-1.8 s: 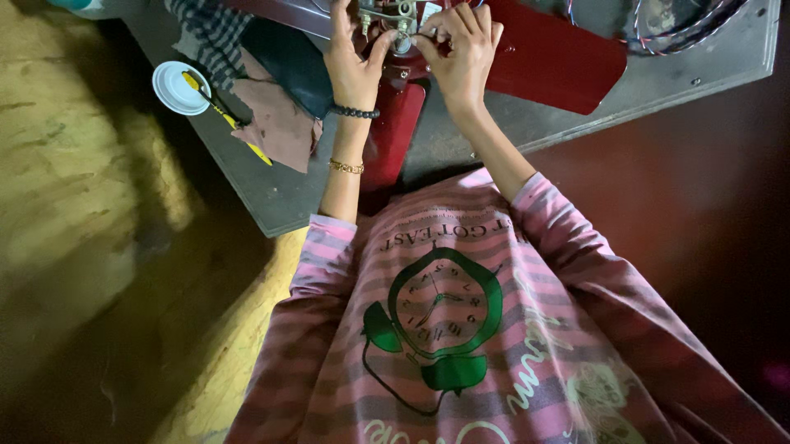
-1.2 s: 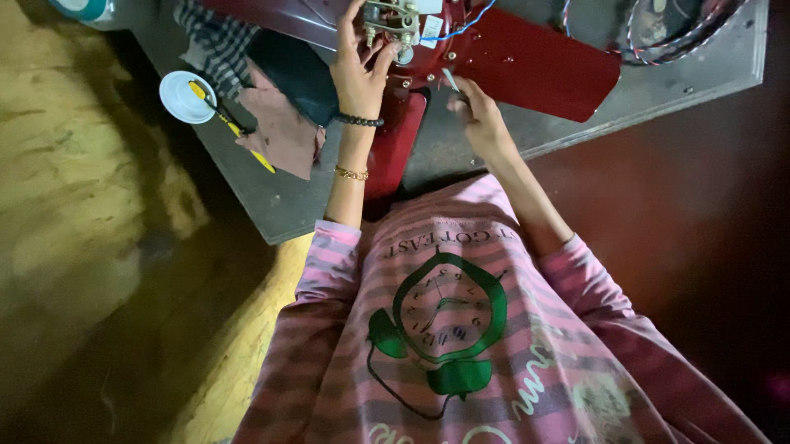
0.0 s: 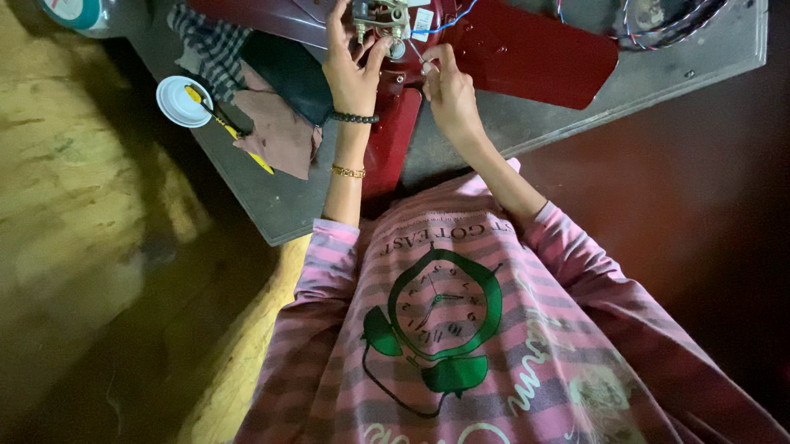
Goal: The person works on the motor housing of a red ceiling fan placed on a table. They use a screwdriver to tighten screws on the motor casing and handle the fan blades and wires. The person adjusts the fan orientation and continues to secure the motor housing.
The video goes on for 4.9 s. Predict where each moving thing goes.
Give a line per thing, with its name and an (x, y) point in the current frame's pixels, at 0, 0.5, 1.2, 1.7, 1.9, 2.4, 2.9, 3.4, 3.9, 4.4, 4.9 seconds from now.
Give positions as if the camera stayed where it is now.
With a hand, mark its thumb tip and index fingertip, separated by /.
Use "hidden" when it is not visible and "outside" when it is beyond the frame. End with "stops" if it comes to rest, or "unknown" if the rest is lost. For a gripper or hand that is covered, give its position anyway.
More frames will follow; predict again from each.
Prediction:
small screwdriver: (426, 65) (423, 56) (424, 56) (430, 46) (429, 44) (427, 47) (442, 58) (429, 62) (433, 55) stops
left hand: (386, 40)/outside (388, 35)/outside (387, 35)/(348, 1) (387, 32)/outside (387, 32)/outside (390, 34)/outside (416, 58)/(420, 60) (423, 54)/(426, 56) (423, 56)/(412, 29) stops
right hand: (431, 70)/(429, 59) (430, 53)/(421, 57) (418, 61)/(420, 61) (430, 46)/(438, 46) (430, 46)/(432, 50) (435, 39)/(427, 46) (438, 65)/(432, 54) (434, 75)/(446, 54) (437, 68)/(441, 55) stops

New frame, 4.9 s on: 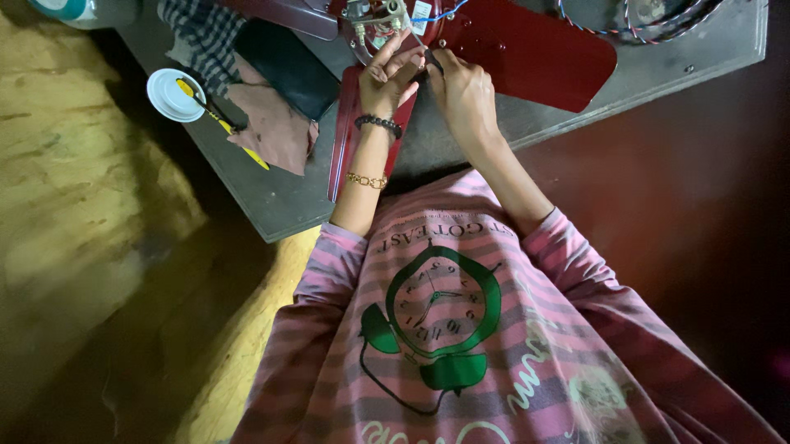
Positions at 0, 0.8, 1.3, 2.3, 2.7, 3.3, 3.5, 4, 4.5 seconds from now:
small screwdriver: (430, 57) (427, 64) (428, 67) (425, 70) (429, 72) (425, 67) (428, 69) (426, 73) (428, 76)
left hand: (419, 58)/(405, 30) (420, 70)/(407, 42) (422, 74)/(407, 46) (422, 73)/(406, 44) (419, 73)/(408, 45) (414, 73)/(405, 48) (414, 74)/(405, 49) (416, 74)/(407, 51) (410, 62)/(414, 54)
right hand: (432, 65)/(436, 55) (431, 76)/(435, 62) (433, 78)/(435, 64) (434, 82)/(426, 73) (432, 69)/(424, 87) (435, 74)/(428, 76) (434, 72)/(428, 75) (434, 68)/(431, 79) (431, 68)/(432, 83)

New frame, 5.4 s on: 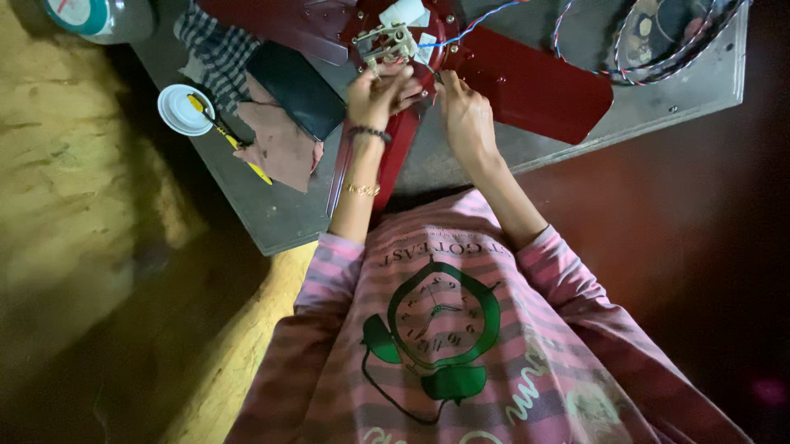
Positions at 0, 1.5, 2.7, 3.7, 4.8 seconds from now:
red ceiling fan: (401, 44) (405, 41) (402, 35) (408, 32) (408, 30)
small screwdriver: (437, 76) (436, 67) (435, 61) stops
left hand: (408, 67)/(397, 63) (412, 57)/(403, 5) (408, 53)/outside (414, 48)/outside (410, 45)/outside
right hand: (440, 88)/(444, 73) (433, 67)/(433, 68) (444, 76)/(443, 68) (445, 64)/(442, 62) (435, 62)/(438, 58)

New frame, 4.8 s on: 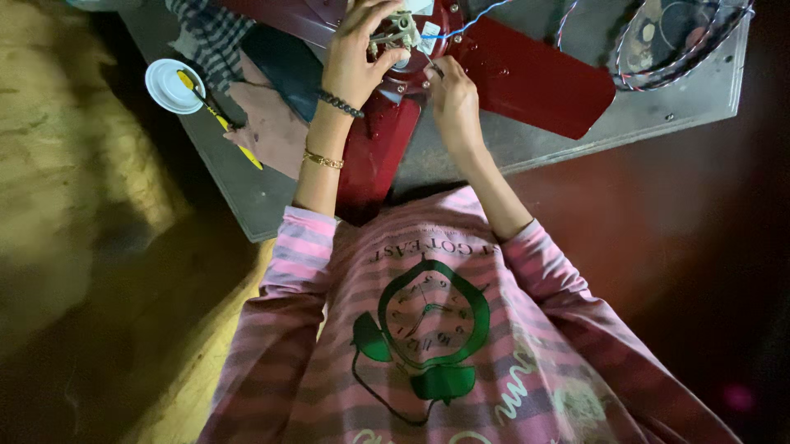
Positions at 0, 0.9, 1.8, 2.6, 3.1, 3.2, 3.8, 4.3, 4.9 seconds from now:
twisted red and blue electrical wire: (621, 48) (621, 48) (621, 48) (621, 48) (621, 48) (621, 48) (621, 48) (621, 48) (611, 89)
left hand: (406, 54)/outside (400, 52)/outside (396, 58)/(387, 5) (402, 50)/outside (401, 46)/outside (401, 46)/outside (403, 46)/outside (410, 50)/outside (413, 61)/(420, 13)
right hand: (430, 71)/(433, 66) (430, 68)/(417, 73) (433, 58)/(429, 71) (427, 60)/(427, 63) (430, 58)/(423, 74) (428, 62)/(427, 70) (429, 56)/(430, 58) (438, 55)/(437, 65) (444, 56)/(452, 41)

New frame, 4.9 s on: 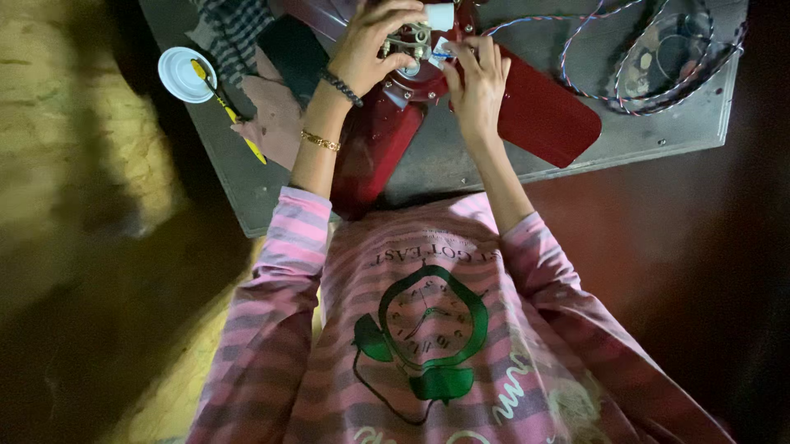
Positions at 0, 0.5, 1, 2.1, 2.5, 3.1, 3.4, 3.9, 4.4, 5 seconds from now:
red ceiling fan: (413, 48) (418, 59) (431, 57) (431, 60) (435, 55) (500, 46) (521, 35) (521, 20) (513, 38) (513, 38)
twisted red and blue electrical wire: (623, 64) (623, 70) (626, 68) (627, 70) (639, 53) (678, 21) (669, 13) outside (679, 1) outside
left hand: (413, 64)/(421, 17) (408, 69)/(418, 23) (411, 73)/(421, 27) (412, 70)/(423, 24) (418, 69)/(423, 9) (447, 107)/(423, 62) (451, 98)/(426, 58) (464, 86)/(452, 59) (492, 82)/(472, 52) (468, 73)/(468, 68)
right hand: (442, 59)/(450, 44) (450, 58)/(453, 49) (444, 63)/(449, 55) (452, 65)/(463, 45) (486, 128)/(477, 120) (515, 26)/(513, 18) (501, 40)/(498, 32) (513, 19)/(511, 13) (583, 4)/(576, 2) (553, 35)/(557, 7)

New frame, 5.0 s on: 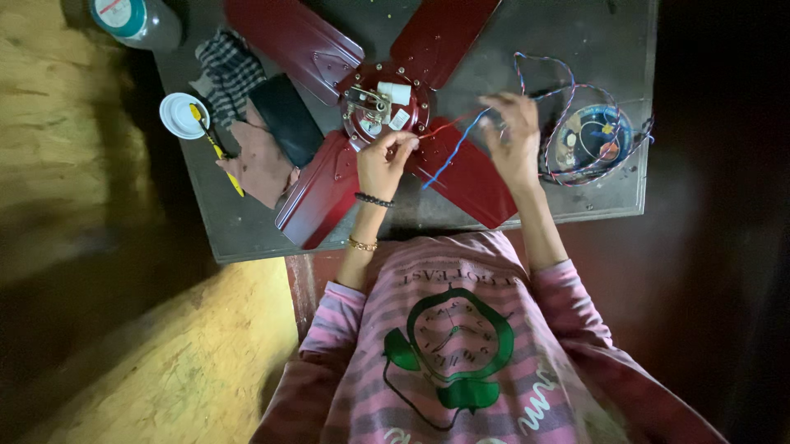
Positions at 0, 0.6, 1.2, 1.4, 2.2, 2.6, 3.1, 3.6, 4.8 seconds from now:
red ceiling fan: (386, 106) (386, 106) (386, 106) (386, 106) (386, 106) (357, 161) (330, 125) outside outside
twisted red and blue electrical wire: (565, 113) (571, 142) (599, 172) (583, 169) (569, 165) stops
left hand: (412, 139)/(414, 134) (425, 158)/(422, 139) (416, 178)/(412, 171) (416, 187)/(413, 184) (357, 180)/(342, 166) (369, 145)/(373, 150) (354, 156)/(366, 160) (310, 52)/(372, 56) (402, 0)/(443, 32)
right hand: (479, 124)/(482, 104) (494, 143)/(486, 127) (530, 112)/(526, 108) (616, 68)/(621, 58) (461, 163)/(469, 147) (421, 163)/(429, 143) (419, 153)/(424, 143) (484, 90)/(488, 77) (465, 101)/(477, 108)

